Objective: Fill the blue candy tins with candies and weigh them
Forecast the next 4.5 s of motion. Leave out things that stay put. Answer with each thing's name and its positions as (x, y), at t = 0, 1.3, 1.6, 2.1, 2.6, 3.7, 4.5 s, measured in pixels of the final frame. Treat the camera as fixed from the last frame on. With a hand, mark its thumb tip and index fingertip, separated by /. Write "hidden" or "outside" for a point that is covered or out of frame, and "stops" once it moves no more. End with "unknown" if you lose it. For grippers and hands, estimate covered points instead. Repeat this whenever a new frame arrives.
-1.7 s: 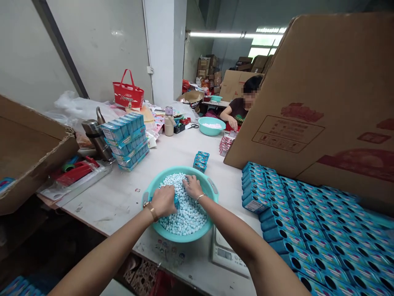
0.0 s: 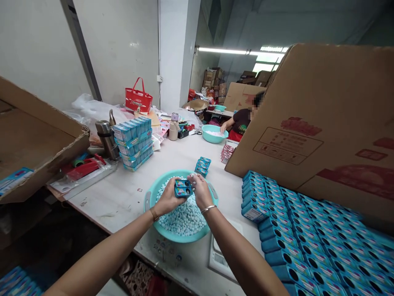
blue candy tin: (182, 192) (245, 223) (240, 223) (238, 219) (238, 219) (245, 222) (246, 223)
blue candy tin: (182, 184) (188, 200) (170, 201) (168, 200) (169, 202) stops
handful of white candies: hidden hidden hidden (187, 208) (202, 197) (264, 220) (284, 230)
left hand: (186, 198)/(184, 180) (200, 204)/(193, 188) (181, 203)/(174, 191) (176, 207)/(175, 190) (174, 200)/(167, 182) (249, 229)/(251, 222) (234, 219)/(233, 201)
right hand: (190, 174)/(188, 177) (254, 229)/(251, 217) (251, 228)/(252, 210) (181, 216)/(184, 210) (205, 185)/(204, 190) (275, 210)/(267, 214) (293, 221)/(289, 223)

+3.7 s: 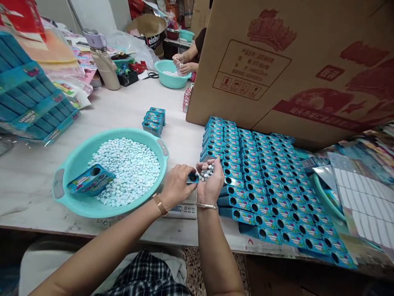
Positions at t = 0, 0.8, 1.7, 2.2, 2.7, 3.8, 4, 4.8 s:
blue candy tin: (191, 177) (183, 182) (185, 180) stops
handful of white candies: (207, 171) (226, 175) (205, 171) (210, 171) (219, 172) (207, 171) (208, 172) (211, 172)
left hand: (195, 182)/(197, 175) (170, 182)/(169, 161) (185, 186)/(189, 170) (185, 186)/(188, 170) (186, 185)/(193, 169) (182, 183)/(188, 169) (181, 183)/(186, 168) (187, 187)/(192, 171)
right hand: (219, 158)/(211, 164) (237, 163)/(231, 167) (217, 155)/(210, 161) (223, 155)/(215, 160) (232, 156)/(223, 162) (218, 157)/(210, 163) (217, 157)/(210, 164) (224, 157)/(215, 162)

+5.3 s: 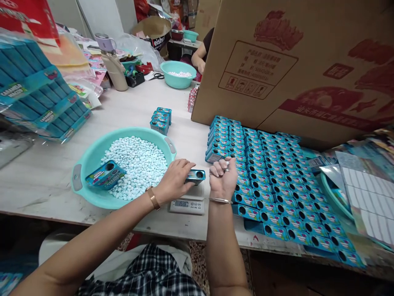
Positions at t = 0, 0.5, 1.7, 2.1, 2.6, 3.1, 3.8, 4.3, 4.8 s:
blue candy tin: (194, 176) (195, 175) (211, 176) (198, 176) stops
handful of white candies: (225, 167) (243, 174) (221, 177) (230, 178) (239, 180) (237, 180) (221, 172) (234, 177) (235, 178)
left hand: (193, 181)/(197, 166) (190, 177)/(193, 161) (202, 177)/(208, 173) (196, 181)/(198, 172) (192, 173)/(192, 147) (205, 181)/(210, 161) (219, 176)/(216, 178) (200, 149)/(199, 152) (199, 182)/(205, 165)
right hand: (236, 155)/(229, 159) (255, 165)/(248, 168) (232, 165)/(226, 170) (240, 167)/(234, 171) (247, 169)/(244, 174) (245, 167)/(242, 173) (230, 160)/(226, 162) (244, 169)/(243, 169) (244, 168)/(242, 171)

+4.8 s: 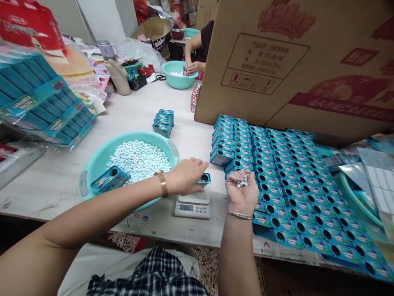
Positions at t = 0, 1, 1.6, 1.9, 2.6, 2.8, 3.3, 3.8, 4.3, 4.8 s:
blue candy tin: (201, 179) (158, 97) (166, 111) stops
blue candy tin: (110, 180) (110, 180) (110, 180) (110, 180) (104, 169) (165, 173) (200, 182) (198, 182) (198, 182) (200, 178)
handful of white candies: (241, 182) hidden hidden (235, 174) (221, 189) (232, 190) (238, 189) (242, 187) (237, 185) (214, 170)
left hand: (203, 187)/(208, 169) (156, 87)/(152, 89) (164, 106)/(161, 107) (152, 94)/(147, 105) (109, 173)/(111, 156) (168, 179)/(171, 163) (205, 189)/(205, 169) (171, 164)/(185, 151) (189, 172)/(208, 159) (206, 184)/(209, 170)

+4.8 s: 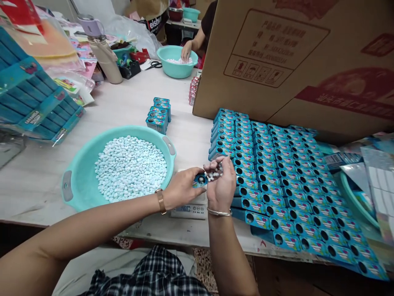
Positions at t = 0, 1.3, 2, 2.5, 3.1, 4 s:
handful of white candies: (214, 173) (242, 184) hidden hidden hidden hidden
left hand: (204, 187)/(208, 171) (194, 193)/(198, 172) (200, 185)/(200, 165) (188, 174)/(192, 160) (184, 175)/(189, 160) (176, 188)/(184, 173)
right hand: (229, 156)/(220, 162) (251, 173)/(245, 177) (239, 168)/(228, 171) (215, 174)/(206, 173) (222, 195)/(215, 194) (220, 205)/(217, 201)

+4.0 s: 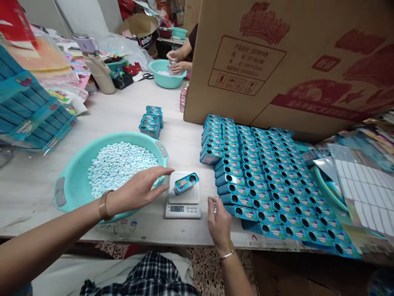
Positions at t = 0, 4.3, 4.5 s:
right hand: (211, 200)/(208, 198) (23, 227)/(35, 184) (11, 277)/(21, 196)

